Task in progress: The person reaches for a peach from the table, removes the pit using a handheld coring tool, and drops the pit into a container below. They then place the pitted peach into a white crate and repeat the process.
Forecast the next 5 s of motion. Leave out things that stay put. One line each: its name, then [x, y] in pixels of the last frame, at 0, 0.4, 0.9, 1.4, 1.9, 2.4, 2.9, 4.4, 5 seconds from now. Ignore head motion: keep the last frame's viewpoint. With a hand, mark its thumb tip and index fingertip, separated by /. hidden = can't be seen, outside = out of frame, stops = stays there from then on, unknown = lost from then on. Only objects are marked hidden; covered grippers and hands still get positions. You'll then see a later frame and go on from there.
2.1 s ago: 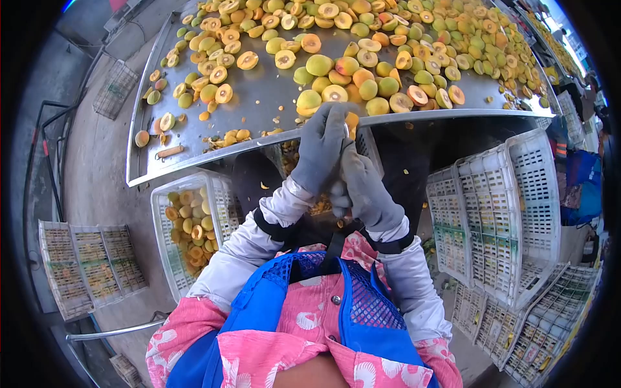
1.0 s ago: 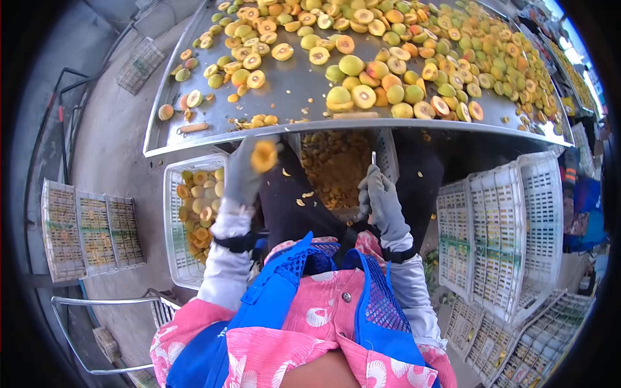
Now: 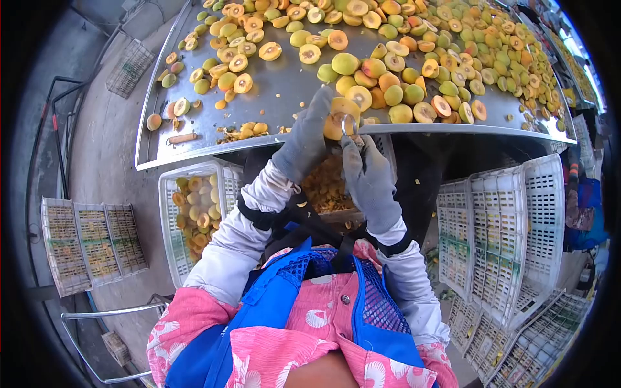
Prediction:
wood-handled metal coring tool: [353, 134] [356, 150] [348, 149] [358, 153] [367, 157] [359, 160] [355, 163] hidden [233, 64]
yellow peach half: [341, 118] [353, 140] [355, 141] [367, 143] [375, 147] [364, 147] hidden hidden hidden
golden peach half: hidden hidden hidden [335, 111] [335, 111] [335, 111] [335, 111] [261, 123] hidden
left hand: [350, 127]/[336, 95] [328, 116]/[347, 112] [348, 119]/[357, 118] [357, 122]/[365, 127] [365, 120]/[378, 129] [354, 126]/[375, 142] [260, 136]/[259, 129] [248, 107]/[253, 104] [242, 107]/[242, 100]
right hand: [348, 144]/[347, 146] [344, 162]/[351, 167] [345, 162]/[337, 171] [361, 155]/[348, 180] [368, 159]/[352, 193] [370, 163]/[353, 197] [364, 165]/[349, 189] [266, 93]/[273, 90] [218, 54]/[224, 57]

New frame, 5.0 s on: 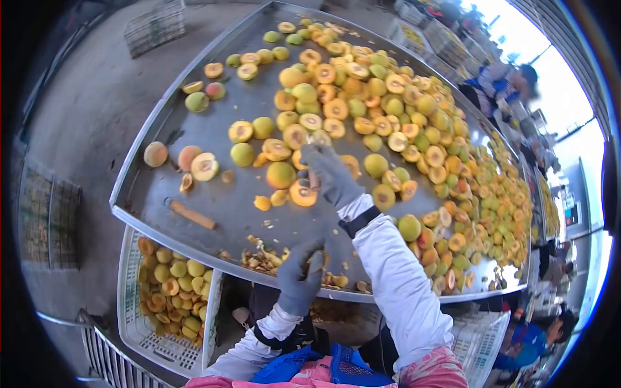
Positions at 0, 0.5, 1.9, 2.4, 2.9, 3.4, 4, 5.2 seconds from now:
wood-handled metal coring tool: [312, 170] [245, 90] hidden hidden hidden hidden hidden hidden
coring tool with pale wooden handle: [384, 285] [384, 285] [384, 285] [388, 277] [392, 267] [385, 331] [385, 354] [406, 350]
golden peach half: hidden hidden [246, 149] [338, 348] [341, 342] [355, 340] [352, 350] [381, 339]
left hand: [317, 255]/[318, 243] [321, 258]/[319, 245] [248, 133]/[255, 127] [340, 352]/[345, 343] [336, 353]/[340, 339] [347, 339]/[358, 330] [345, 349]/[364, 340] [385, 342]/[393, 329]
right hand: [305, 147]/[304, 149] [326, 120]/[320, 110] [401, 287]/[406, 281] [400, 273]/[398, 265] [380, 284]/[377, 267] [375, 345]/[372, 334] [373, 362]/[366, 357] [396, 359]/[390, 359]

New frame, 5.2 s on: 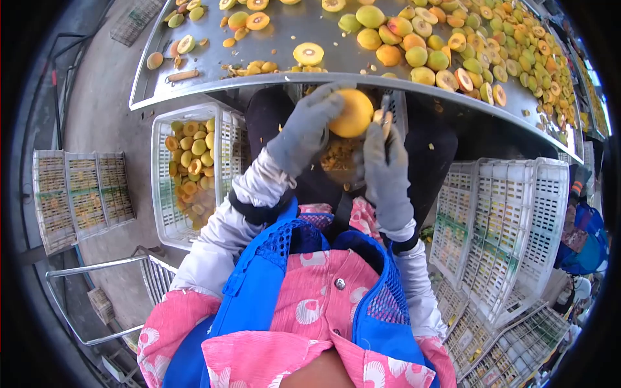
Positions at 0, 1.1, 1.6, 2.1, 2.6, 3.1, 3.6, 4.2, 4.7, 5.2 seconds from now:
coring tool with pale wooden handle: [384, 118] [370, 131] [364, 140] [362, 128] [373, 106] [373, 81] [364, 97] [370, 101] [388, 94] [415, 101]
golden peach half: [350, 113] [374, 108] [371, 113] [280, 121] hidden hidden hidden hidden hidden hidden
pale yellow peach half: [309, 53] [309, 53] [309, 53] [309, 53] [317, 56] [338, 59] [361, 75] [374, 74] [400, 72] [426, 81]
left hand: [334, 94]/[351, 87] [354, 81]/[381, 88] [362, 84]/[381, 98] [268, 99]/[281, 96] [317, 58]/[306, 49] [323, 52]/[338, 41] [334, 51]/[363, 51] [360, 48]/[384, 61] [398, 45]/[410, 57] [434, 57]/[433, 61]
right hand: [370, 130]/[365, 135] [357, 142]/[368, 141] [353, 141]/[343, 157] [371, 127]/[357, 156] [367, 110]/[360, 127] [354, 82]/[358, 87] [352, 109]/[366, 112] [358, 106]/[365, 95] [373, 97]/[378, 95] [407, 95]/[388, 104]

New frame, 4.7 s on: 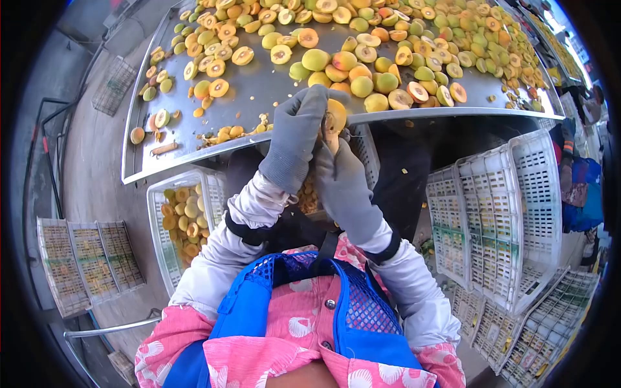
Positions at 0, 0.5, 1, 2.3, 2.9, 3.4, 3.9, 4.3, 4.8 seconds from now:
coring tool with pale wooden handle: [331, 139] [359, 137] [368, 133] [378, 127] [378, 133] [363, 141] [326, 161] [352, 156] [333, 102]
pale yellow peach half: [334, 116] [368, 114] [378, 107] [388, 115] [391, 127] [370, 129] hidden hidden hidden
large green-skinned peach half: [315, 59] [315, 59] [315, 59] [315, 59] [315, 59] [315, 59] [315, 59] [320, 60] [310, 88]
left hand: [325, 93]/[340, 100] [364, 89]/[367, 92] [371, 83]/[389, 90] [380, 86]/[400, 84] [392, 99]/[411, 123] [357, 94]/[386, 116] [198, 166]/[196, 165] [316, 62]/[316, 34] [321, 82]/[310, 63]
right hand: [315, 147]/[323, 142] [347, 135]/[334, 148] [358, 135]/[353, 138] [374, 137]/[361, 166] [375, 141]/[367, 173] [359, 146]/[354, 173] [327, 167]/[327, 192] [346, 161]/[342, 182] [328, 114]/[328, 119]

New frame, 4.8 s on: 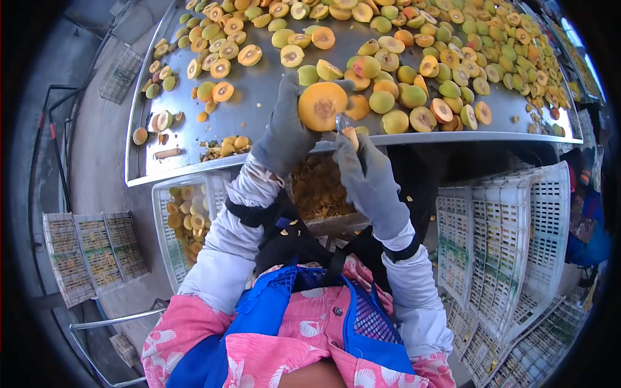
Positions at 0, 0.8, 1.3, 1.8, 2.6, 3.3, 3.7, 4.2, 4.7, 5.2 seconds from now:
coring tool with pale wooden handle: [347, 132] [339, 175] [352, 167] [354, 171] [348, 178] [346, 183] [344, 184] [337, 165] [337, 187] [341, 198]
large green-skinned peach half: [322, 106] [332, 160] [324, 148] [335, 138] [358, 167] [212, 194] hidden hidden hidden hidden
small green peach half: [308, 75] [308, 75] [308, 75] [308, 75] [308, 75] [308, 75] [308, 75] [312, 113] [335, 161] [344, 173]
left hand: [335, 110]/[323, 83] [303, 122]/[336, 137] [340, 151]/[333, 100] [353, 132]/[354, 126] [351, 132]/[373, 146] [202, 177]/[207, 173] [297, 101]/[293, 77] [306, 105]/[318, 105] [316, 150]/[334, 157] [340, 160]/[349, 172]
right hand: [341, 147]/[341, 149] [332, 191]/[351, 179] [335, 177]/[326, 179] [341, 173]/[330, 192] [343, 182]/[336, 220] [341, 190]/[355, 191] [341, 189]/[354, 188] [330, 176]/[328, 183] [324, 200]/[334, 199] [325, 209]/[326, 206]

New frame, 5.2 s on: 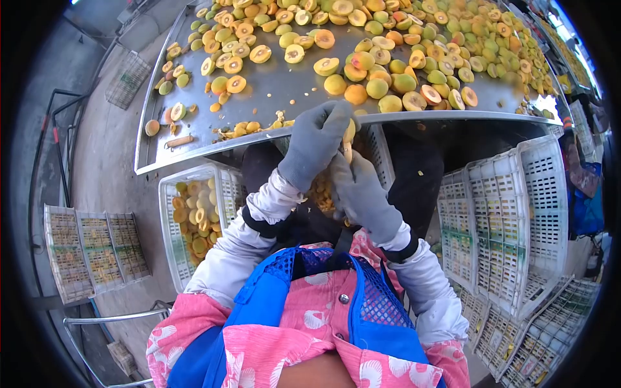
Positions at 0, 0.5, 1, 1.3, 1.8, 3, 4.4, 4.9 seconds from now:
coring tool with pale wooden handle: [347, 149] [361, 154] [362, 165] [355, 166] [340, 156] [359, 162] [330, 166] [333, 165]
small green peach half: [348, 130] [368, 140] [366, 151] [362, 156] [346, 147] hidden hidden hidden
yellow-green peach half: [326, 66] [326, 66] [326, 66] [326, 66] [326, 66] [326, 66] [321, 152] [319, 146]
left hand: [346, 109]/[353, 124] [370, 111]/[373, 139] [370, 117]/[371, 148] [365, 125]/[369, 144] [342, 119]/[355, 139] [340, 101]/[337, 89] [302, 132]/[324, 125] [306, 128]/[320, 123]
right hand: [334, 158]/[334, 160] [360, 149]/[353, 182] [361, 157]/[351, 189] [356, 163]/[344, 194] [336, 162]/[330, 191] [352, 162]/[353, 170] [322, 178]/[325, 178] [317, 174]/[326, 174]

